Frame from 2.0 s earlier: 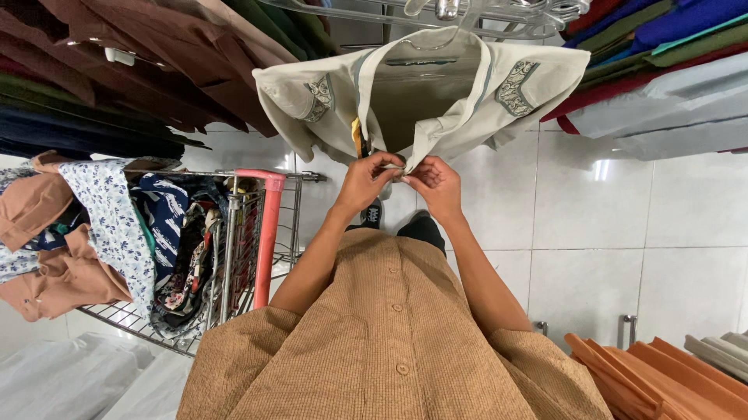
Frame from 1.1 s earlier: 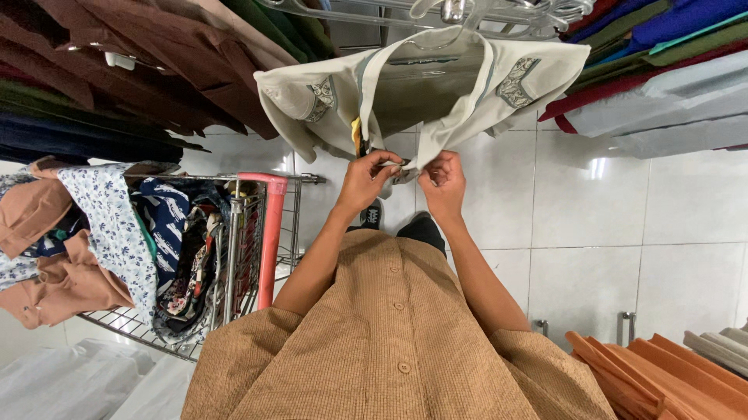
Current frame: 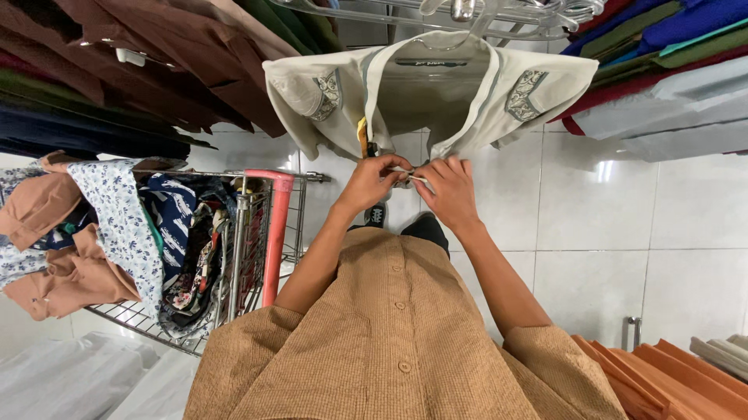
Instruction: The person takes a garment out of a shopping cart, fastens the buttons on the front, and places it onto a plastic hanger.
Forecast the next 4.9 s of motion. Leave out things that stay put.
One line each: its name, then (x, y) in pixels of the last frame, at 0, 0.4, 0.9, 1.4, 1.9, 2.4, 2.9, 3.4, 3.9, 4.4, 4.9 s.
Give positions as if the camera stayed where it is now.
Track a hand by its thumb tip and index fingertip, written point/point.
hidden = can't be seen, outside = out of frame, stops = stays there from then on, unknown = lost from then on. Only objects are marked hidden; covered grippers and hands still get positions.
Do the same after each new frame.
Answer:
left hand: (403, 174)/(411, 167) (406, 169)/(408, 162) (412, 179)/(410, 160) (414, 180)/(413, 158) (406, 176)/(416, 144) (404, 174)/(414, 151) (410, 168)/(403, 153) (420, 167)/(406, 147) (419, 167)/(409, 147) (421, 167)/(411, 141) (411, 162)/(402, 143)
right hand: (413, 180)/(416, 176) (419, 175)/(420, 183) (424, 184)/(426, 187) (420, 187)/(416, 178) (419, 176)/(417, 173) (417, 169)/(412, 166) (422, 167)/(426, 165) (423, 167)/(425, 161) (426, 166)/(436, 154) (425, 167)/(433, 157) (418, 168)/(428, 150)

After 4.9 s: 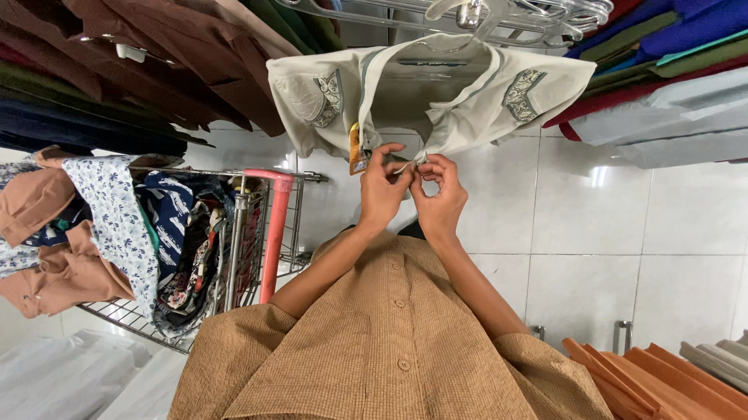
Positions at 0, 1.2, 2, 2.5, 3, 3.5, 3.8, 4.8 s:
light grey-beige shirt with embroidered panels: (423, 103) (421, 104) (430, 100) (437, 96) (442, 89) (434, 96) (432, 102) (440, 104)
left hand: (410, 168)/(402, 149) (410, 179)/(411, 150) (429, 152)/(441, 135) (413, 118)/(418, 126) (422, 144)/(429, 136) (418, 139)/(427, 133) (430, 159)/(433, 154) (441, 165)/(450, 149)
right hand: (417, 174)/(428, 156) (429, 176)/(450, 160) (449, 167)/(443, 169) (454, 162)/(452, 160) (451, 140)/(479, 146) (456, 144)/(482, 145) (455, 160)/(477, 164) (443, 170)/(477, 158)

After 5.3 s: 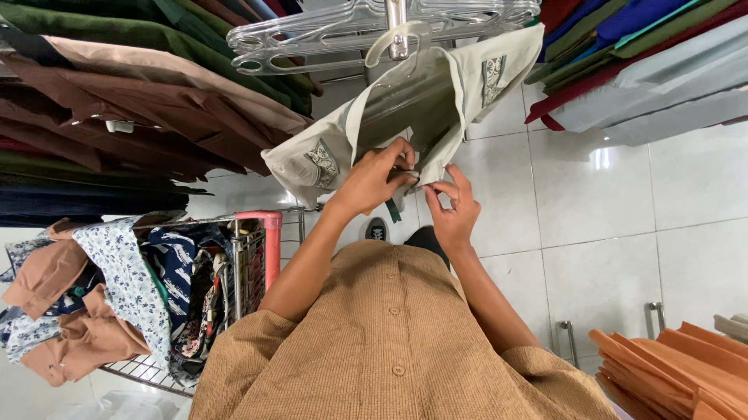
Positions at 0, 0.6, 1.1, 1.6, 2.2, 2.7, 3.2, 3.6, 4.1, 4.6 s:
left hand: (413, 178)/(412, 161) (414, 182)/(406, 168) (416, 182)/(416, 152) (417, 173)/(415, 149) (416, 183)/(419, 159) (408, 183)/(412, 161) (402, 178)/(416, 159) (355, 181)/(381, 154) (365, 155)/(371, 153) (378, 148)/(384, 147)
right hand: (426, 186)/(451, 164) (418, 186)/(440, 166) (421, 181)/(439, 157) (422, 177)/(434, 180) (421, 186)/(432, 198) (421, 189)/(412, 203) (412, 178)/(449, 164) (430, 166)/(436, 159) (430, 165)/(432, 169) (425, 167)/(429, 178)

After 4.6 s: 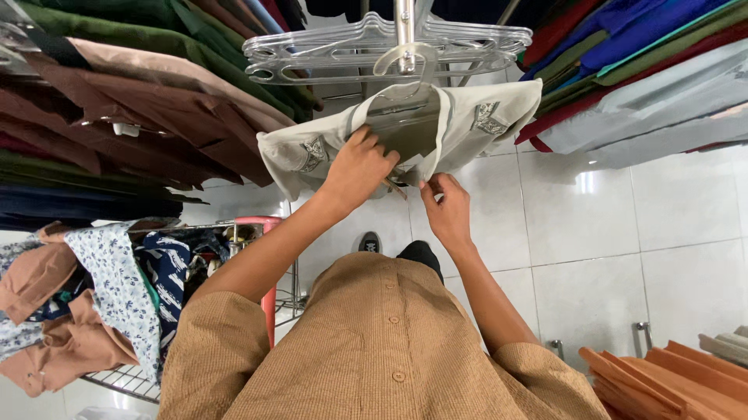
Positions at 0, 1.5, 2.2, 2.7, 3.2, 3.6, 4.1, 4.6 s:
left hand: (378, 161)/(384, 160) (382, 180)/(393, 161) (378, 168)/(387, 162) (374, 184)/(381, 170) (354, 176)/(372, 165) (361, 179)/(375, 174) (364, 192)/(372, 180) (366, 156)/(382, 145)
right hand: (423, 180)/(427, 191) (410, 183)/(412, 186) (404, 183)/(410, 185) (404, 184)/(408, 185) (400, 187)/(403, 187) (401, 187)/(405, 186) (399, 184)/(402, 183) (398, 182)/(402, 185)

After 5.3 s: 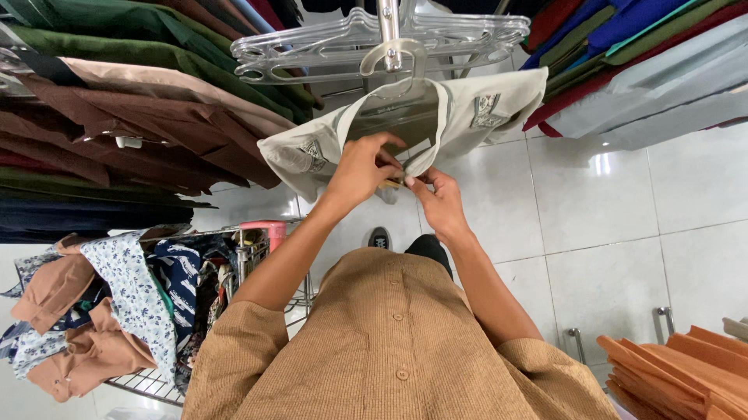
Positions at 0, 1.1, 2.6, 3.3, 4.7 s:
light grey-beige shirt with embroidered panels: (402, 133) (404, 135) (397, 140) (401, 137) (388, 124)
left hand: (401, 174)/(408, 149) (400, 167)/(398, 146) (404, 182)/(398, 142) (392, 175)/(373, 149) (341, 92)/(336, 82)
right hand: (408, 176)/(406, 177) (408, 178)/(409, 174) (406, 182)/(433, 152) (403, 179)/(429, 145) (440, 63)/(455, 84)

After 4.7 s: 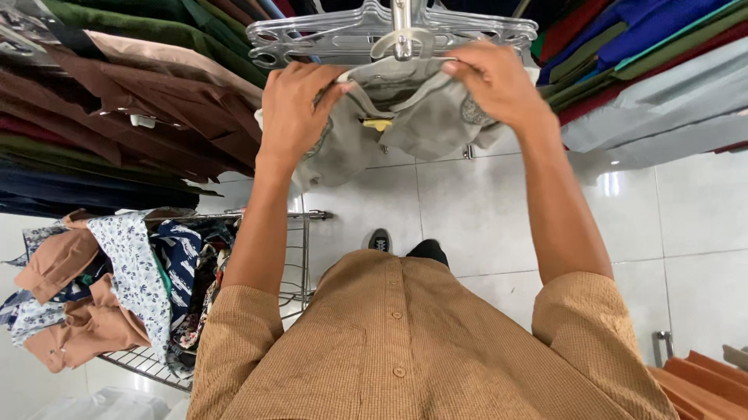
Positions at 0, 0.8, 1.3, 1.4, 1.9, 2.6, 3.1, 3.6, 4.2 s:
light grey-beige shirt with embroidered panels: (393, 119) (395, 141) (399, 147) (398, 145) (407, 148) (385, 134) (375, 144) (391, 157) (387, 150)
left hand: (348, 84)/(345, 75) (324, 153)/(299, 135) (323, 168)/(295, 159) (317, 172)/(290, 163) (324, 193)/(311, 194) (319, 187)/(293, 182) (302, 166)/(281, 165) (320, 168)/(292, 169) (311, 151)/(294, 155)
right hand: (446, 63)/(460, 85) (477, 138)/(487, 103) (486, 151)/(502, 128) (481, 158)/(496, 141) (512, 153)/(536, 139) (462, 146)/(488, 121) (442, 140)/(460, 132) (458, 154)/(474, 157) (469, 171)/(492, 173)

